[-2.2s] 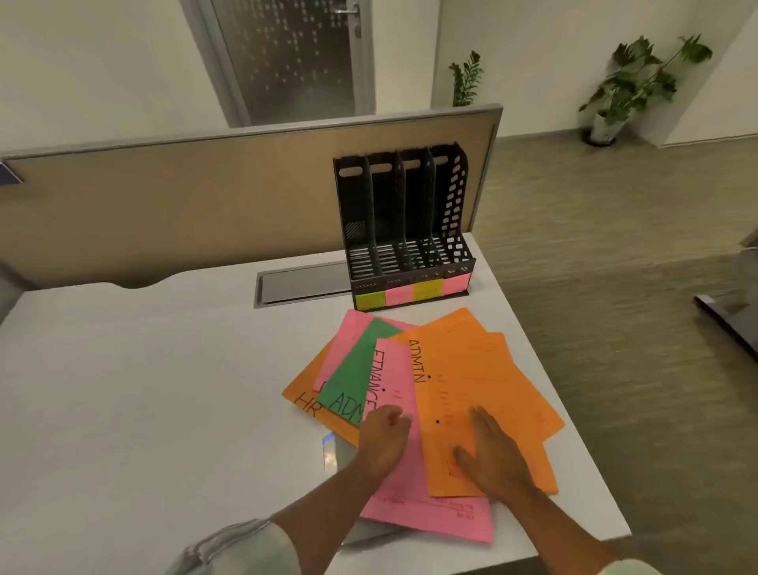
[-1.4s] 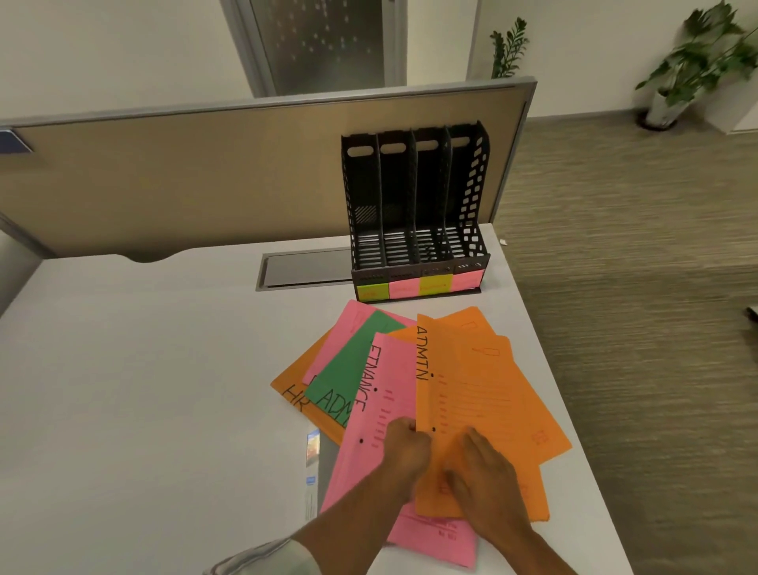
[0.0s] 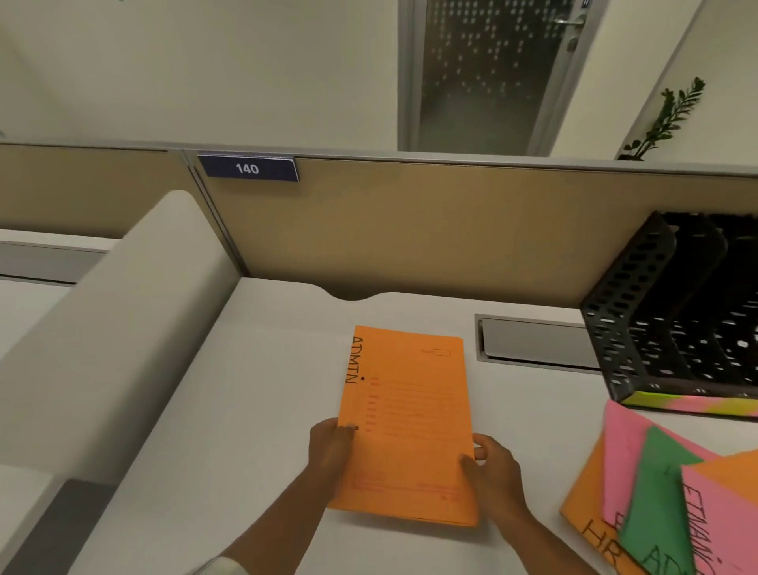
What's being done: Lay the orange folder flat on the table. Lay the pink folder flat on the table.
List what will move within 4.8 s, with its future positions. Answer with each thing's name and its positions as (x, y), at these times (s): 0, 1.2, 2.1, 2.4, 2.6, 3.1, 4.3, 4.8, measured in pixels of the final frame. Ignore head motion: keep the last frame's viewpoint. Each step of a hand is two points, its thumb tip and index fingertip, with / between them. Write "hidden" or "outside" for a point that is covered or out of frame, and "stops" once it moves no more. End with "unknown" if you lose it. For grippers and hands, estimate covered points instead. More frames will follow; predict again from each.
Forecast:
orange ADMIN folder: (406, 421) (350, 379) stops
pink FINANCE folder: (732, 533) (732, 533) (732, 533) outside outside outside (519, 425) (475, 383)
left hand: (349, 436)/(364, 437) (315, 401)/(289, 385) (536, 517)/(502, 464) outside/(630, 533) outside outside (463, 472)/(489, 458) (419, 415)/(433, 406)
right hand: (469, 460)/(467, 442) (391, 435)/(413, 413) (603, 560)/(617, 508) outside outside outside (616, 492)/(607, 469) (550, 419)/(538, 404)

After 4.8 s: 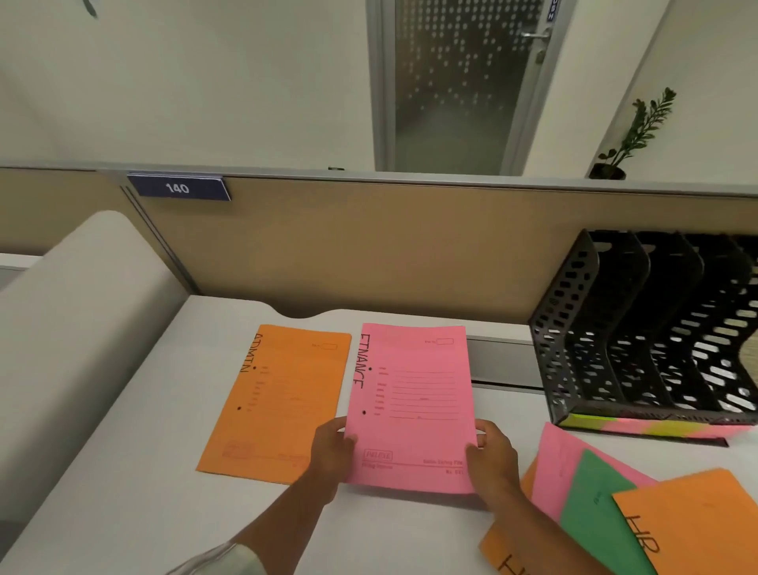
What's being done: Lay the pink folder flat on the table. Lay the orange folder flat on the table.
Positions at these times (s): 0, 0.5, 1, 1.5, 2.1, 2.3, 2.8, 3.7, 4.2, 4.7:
orange HR folder: (705, 539) (705, 539) (705, 539) (705, 539) (705, 539) (705, 539) (688, 568) outside (607, 557) (480, 538)
left hand: (342, 441)/(360, 432) (345, 439)/(360, 434) (356, 445)/(352, 431) (430, 475)/(407, 426) outside/(589, 547) outside outside outside outside (417, 574)/outside
right hand: (477, 445)/(467, 429) (471, 449)/(465, 436) (456, 456)/(464, 432) (488, 496)/(509, 445) outside outside outside outside outside outside

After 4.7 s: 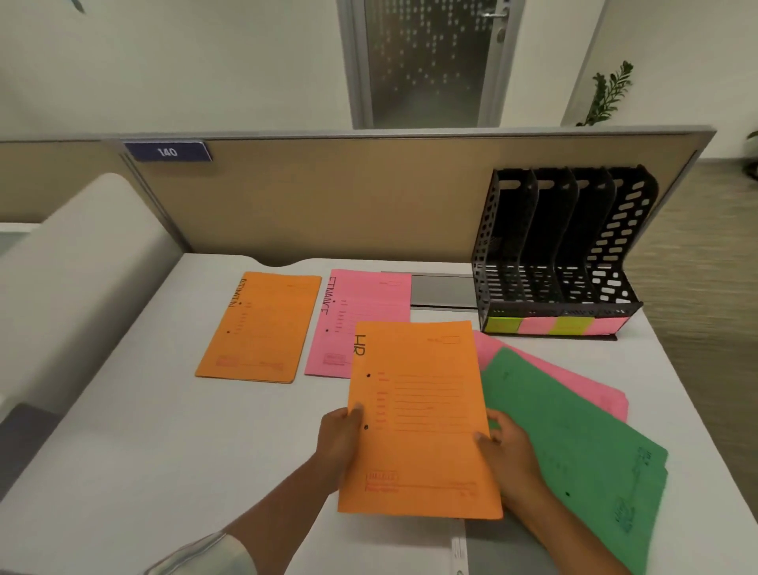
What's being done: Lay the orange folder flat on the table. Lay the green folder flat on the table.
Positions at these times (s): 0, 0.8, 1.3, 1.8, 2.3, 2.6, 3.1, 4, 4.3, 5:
orange HR folder: (419, 415) (254, 468) (222, 474) (218, 474) (211, 475) (219, 455) stops
green ADMIN folder: (572, 448) (572, 448) (572, 448) (572, 448) (572, 448) (572, 448) (572, 448) (572, 448) (543, 442) (541, 431)
left hand: (353, 408)/(368, 426) (174, 467)/(196, 450) (147, 472)/(165, 464) (155, 467)/(157, 454) (197, 458)/(181, 434) (238, 447)/(222, 419) (327, 433)/(315, 398) (459, 435)/(449, 419) (465, 427)/(456, 419) (517, 454)/(519, 434)
right hand: (473, 438)/(471, 420) (296, 471)/(293, 446) (250, 483)/(247, 472) (245, 486)/(251, 478) (260, 469)/(278, 447) (281, 456)/(303, 418) (349, 450)/(370, 408) (526, 485)/(546, 454) (533, 484)/(544, 457) (558, 462)/(545, 448)

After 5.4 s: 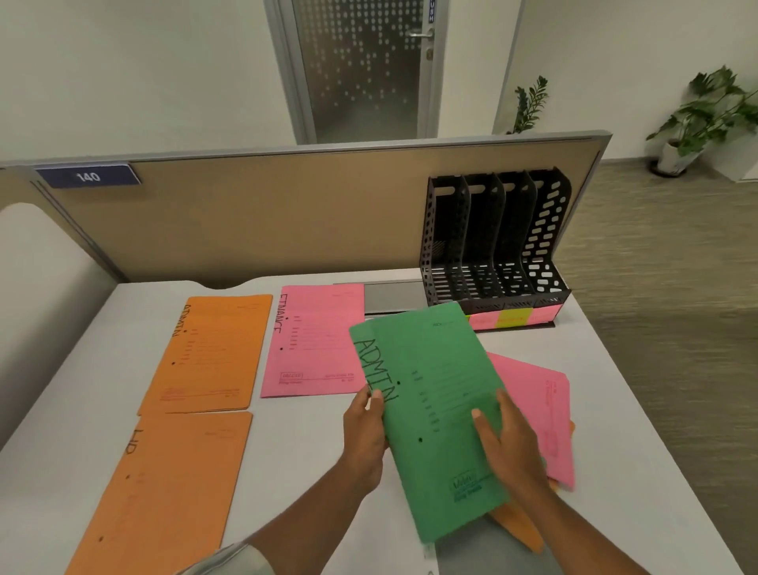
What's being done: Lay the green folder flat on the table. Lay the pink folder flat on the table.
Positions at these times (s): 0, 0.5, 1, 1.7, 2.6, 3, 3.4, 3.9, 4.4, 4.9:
green ADMIN folder: (436, 413) (350, 405) (276, 375) (211, 346) stops
pink FINANCE folder: (533, 409) (533, 409) (533, 409) (533, 409) (533, 409) (533, 409) (533, 409) (533, 409) (533, 409) (497, 406)
left hand: (374, 393)/(390, 384) (265, 379)/(283, 378) (193, 405)/(202, 397) (142, 372)/(154, 357) (193, 377)/(169, 356) (230, 390)/(210, 361) (293, 408)/(275, 376) (390, 424)/(378, 391) (413, 422)/(397, 409) (426, 407)/(418, 404)
right hand: (472, 410)/(485, 389) (402, 414)/(396, 407) (309, 382)/(304, 375) (222, 396)/(218, 378) (220, 413)/(236, 379) (251, 404)/(261, 365) (320, 416)/(335, 375) (444, 446)/(462, 411) (466, 456)/(474, 424) (493, 449)/(480, 436)

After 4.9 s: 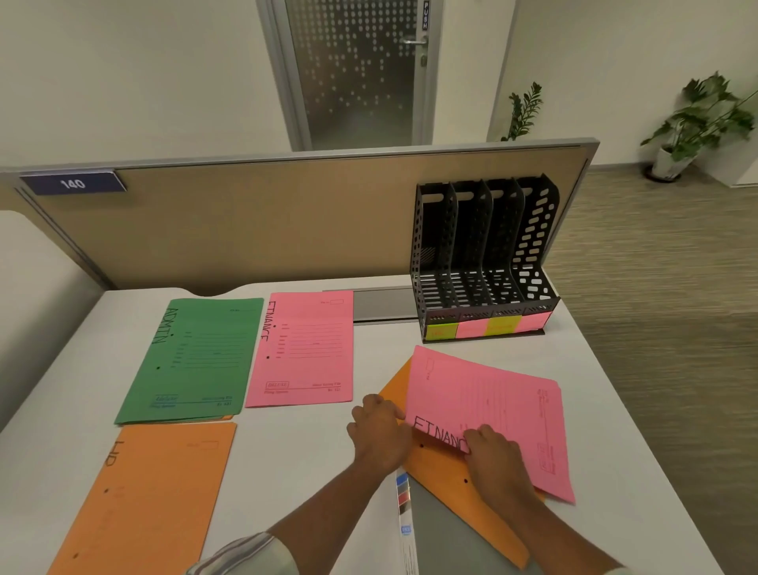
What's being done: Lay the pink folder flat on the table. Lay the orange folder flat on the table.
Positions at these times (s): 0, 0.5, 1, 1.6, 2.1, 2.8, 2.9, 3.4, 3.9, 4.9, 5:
pink FINANCE folder: (488, 415) (471, 415) (398, 423) (322, 381) (314, 342) (307, 343) stops
orange HR folder: (444, 465) (444, 465) (444, 465) (444, 465) (444, 465) (444, 465) (444, 465) (444, 465) (444, 465) (465, 431) (461, 433)
left hand: (411, 418)/(403, 415) (407, 457)/(406, 429) (370, 449)/(378, 420) (261, 397)/(270, 384) (250, 382)/(258, 363) (245, 384)/(259, 372) (246, 385)/(257, 375) (273, 391)/(259, 371) (323, 419)/(308, 395) (429, 469)/(412, 445) (433, 474)/(420, 448)
right hand: (479, 461)/(466, 448) (421, 414)/(424, 408) (344, 412)/(348, 397) (361, 394)/(372, 383) (344, 356)/(344, 349) (339, 370)/(341, 366) (337, 372)/(339, 367) (339, 381)/(345, 369) (381, 424)/(396, 393) (462, 482)/(461, 456) (467, 482)/(462, 458)

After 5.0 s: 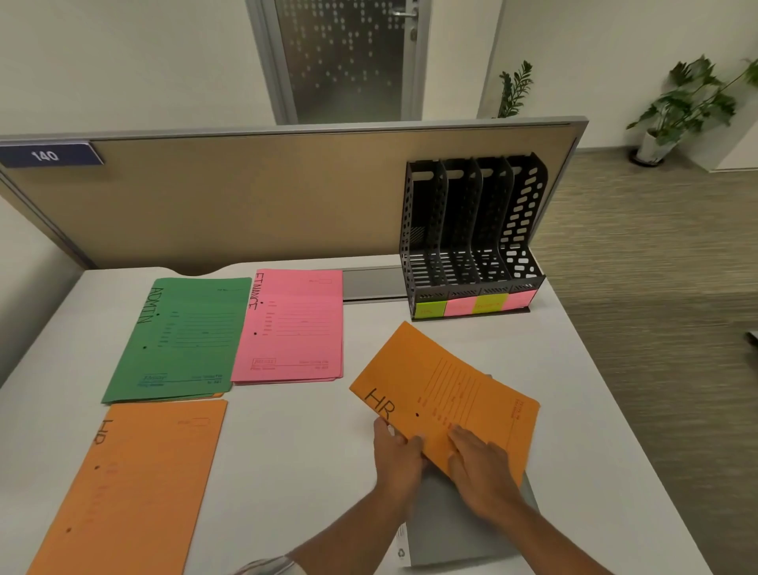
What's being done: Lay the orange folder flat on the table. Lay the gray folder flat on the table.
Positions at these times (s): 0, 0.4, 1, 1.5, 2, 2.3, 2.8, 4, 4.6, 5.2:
orange HR folder: (448, 407) (406, 406) (293, 438) (177, 495) (144, 509) (145, 507) (131, 507) stops
gray folder: (450, 516) (450, 516) (450, 516) (450, 516) (450, 516) (450, 516) (450, 516) (451, 457) (428, 451) (344, 454)
left hand: (421, 442)/(409, 419) (343, 390)/(349, 387) (203, 414)/(219, 404) (89, 468)/(100, 464) (78, 482)/(81, 484) (88, 482)/(78, 479) (152, 460)/(128, 436) (390, 467)/(384, 479) (388, 450)/(375, 442) (256, 470)/(272, 465)
right hand: (453, 449)/(449, 428) (458, 402)/(463, 383) (337, 423)/(339, 403) (208, 483)/(225, 464) (157, 514)/(175, 491) (157, 514)/(167, 497) (229, 472)/(258, 420) (482, 476)/(511, 453) (486, 460)/(505, 453) (379, 464)/(385, 455)

